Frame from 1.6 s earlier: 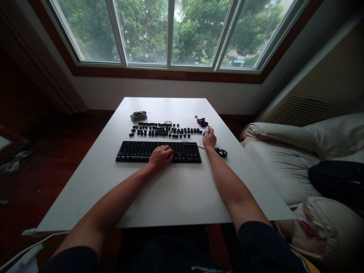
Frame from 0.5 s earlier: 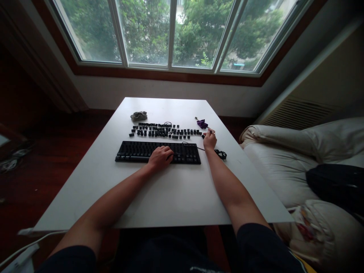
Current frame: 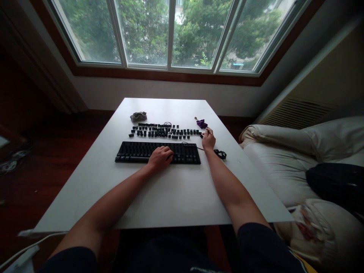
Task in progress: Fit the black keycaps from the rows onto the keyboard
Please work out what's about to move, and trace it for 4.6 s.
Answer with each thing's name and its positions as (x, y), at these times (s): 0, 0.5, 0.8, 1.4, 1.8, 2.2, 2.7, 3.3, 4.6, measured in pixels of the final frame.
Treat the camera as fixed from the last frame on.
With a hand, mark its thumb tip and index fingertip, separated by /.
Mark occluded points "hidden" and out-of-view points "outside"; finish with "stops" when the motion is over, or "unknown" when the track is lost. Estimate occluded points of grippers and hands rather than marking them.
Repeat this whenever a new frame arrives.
thin white keycap puller: (207, 132) (208, 133) (206, 134) (203, 135) (203, 135) (204, 135) (204, 135) (202, 133) (195, 137)
right hand: (207, 132)/(206, 129) (206, 135)/(206, 133) (204, 138)/(204, 135) (201, 138)/(201, 137) (202, 138)/(202, 137) (202, 137)/(203, 136) (203, 137)/(203, 136) (199, 133)/(199, 132) (192, 137)/(193, 136)

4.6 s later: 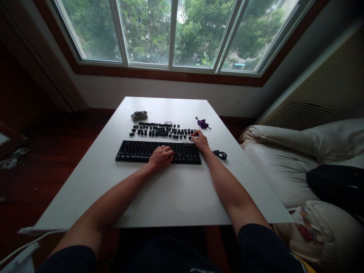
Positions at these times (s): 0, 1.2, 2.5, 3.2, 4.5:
right hand: (193, 137)/(194, 136) (184, 133)/(187, 130) (189, 139)/(187, 138) (192, 138)/(191, 137) (190, 135)/(189, 135)

